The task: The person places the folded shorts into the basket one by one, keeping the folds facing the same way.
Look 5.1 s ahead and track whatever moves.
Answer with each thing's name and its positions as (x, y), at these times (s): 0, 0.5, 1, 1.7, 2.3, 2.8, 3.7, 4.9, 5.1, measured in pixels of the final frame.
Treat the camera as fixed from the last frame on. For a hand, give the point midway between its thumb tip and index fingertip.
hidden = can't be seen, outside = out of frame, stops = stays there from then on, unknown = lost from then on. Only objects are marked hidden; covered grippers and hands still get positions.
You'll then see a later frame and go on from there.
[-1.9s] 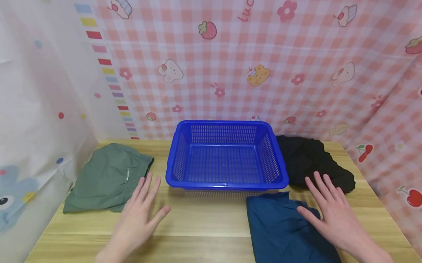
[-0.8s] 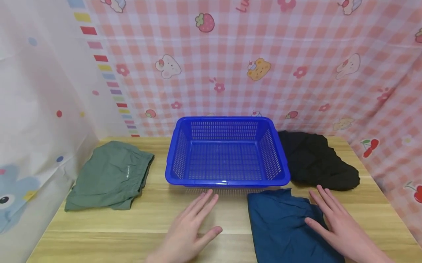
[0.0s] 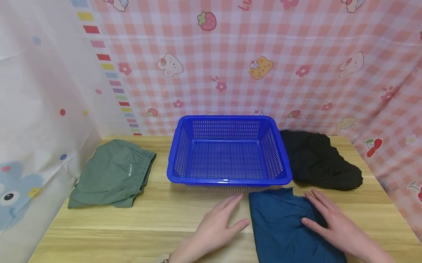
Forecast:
teal blue folded shorts: (294, 229) (294, 229) (287, 230) (260, 230) (255, 229) (245, 230) (237, 231) (242, 227) (244, 224)
left hand: (243, 202) (252, 206) (252, 205) (233, 198) (223, 207) (221, 202) (213, 201) (218, 205) (219, 203)
right hand: (297, 204) (294, 205) (288, 206) (267, 202) (275, 210) (259, 212) (249, 211) (255, 202) (257, 202)

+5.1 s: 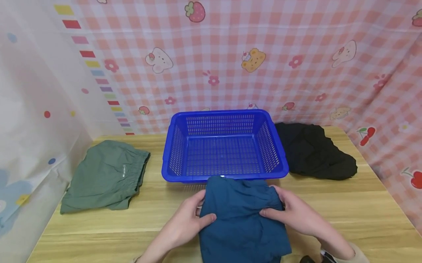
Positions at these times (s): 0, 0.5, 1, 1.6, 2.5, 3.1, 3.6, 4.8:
teal blue folded shorts: (243, 220) (238, 209) (235, 208) (237, 200) (237, 155) (239, 115) (230, 124) (222, 140)
left hand: (216, 201) (213, 185) (211, 182) (209, 179) (203, 137) (205, 102) (199, 105) (199, 128)
right hand: (255, 198) (255, 184) (259, 183) (262, 175) (267, 137) (270, 99) (252, 102) (240, 121)

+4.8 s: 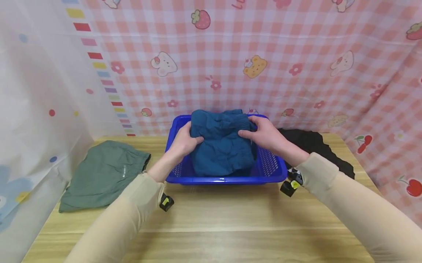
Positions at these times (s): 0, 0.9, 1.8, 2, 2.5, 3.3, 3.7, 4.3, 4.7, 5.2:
teal blue folded shorts: (223, 142) (208, 151) (210, 153) stops
left hand: (201, 131) (186, 137) (195, 151) (196, 153) (197, 155) (200, 148) (194, 147) (182, 154) (178, 160) (171, 160)
right hand: (241, 125) (226, 138) (224, 147) (226, 150) (226, 152) (223, 142) (222, 143) (214, 153) (210, 158) (205, 165)

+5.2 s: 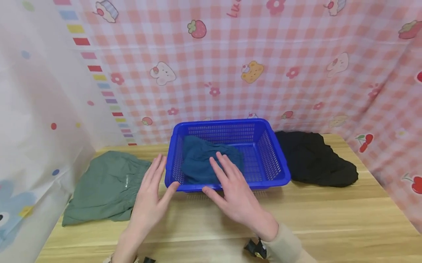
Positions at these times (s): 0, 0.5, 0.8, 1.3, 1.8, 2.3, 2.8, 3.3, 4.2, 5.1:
sage green folded shorts: (108, 188) (108, 188) (108, 188) (108, 188) (108, 188) (108, 188) (108, 188) (108, 188) (111, 187) (114, 197)
left hand: (172, 167) (162, 170) (152, 174) (141, 175) (125, 182) (109, 182) (101, 180) (95, 176) (96, 177) (97, 182)
right hand: (206, 171) (189, 177) (178, 181) (168, 184) (150, 194) (135, 198) (131, 192) (134, 188) (134, 192) (142, 191)

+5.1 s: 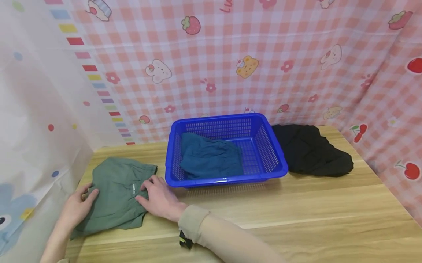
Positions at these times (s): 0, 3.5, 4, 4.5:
sage green folded shorts: (115, 197) (117, 215) (119, 211) (133, 205)
left hand: (97, 182) (101, 199) (95, 196) (115, 188)
right hand: (142, 190) (141, 187) (143, 185) (156, 181)

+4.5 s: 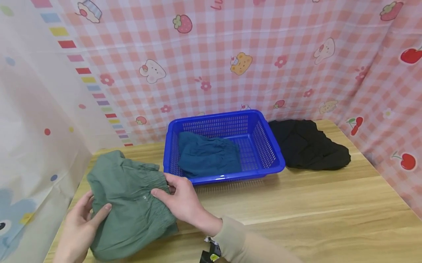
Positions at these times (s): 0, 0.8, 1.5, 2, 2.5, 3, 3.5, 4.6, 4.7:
sage green folded shorts: (130, 205) (160, 191) (189, 172) (199, 166) (201, 163) (201, 142) (204, 126) (206, 137) (206, 139)
left hand: (113, 189) (139, 178) (165, 164) (174, 159) (177, 157) (176, 137) (179, 121) (185, 127) (186, 128)
right hand: (153, 181) (182, 171) (215, 155) (232, 142) (233, 140) (233, 120) (234, 105) (229, 116) (228, 119)

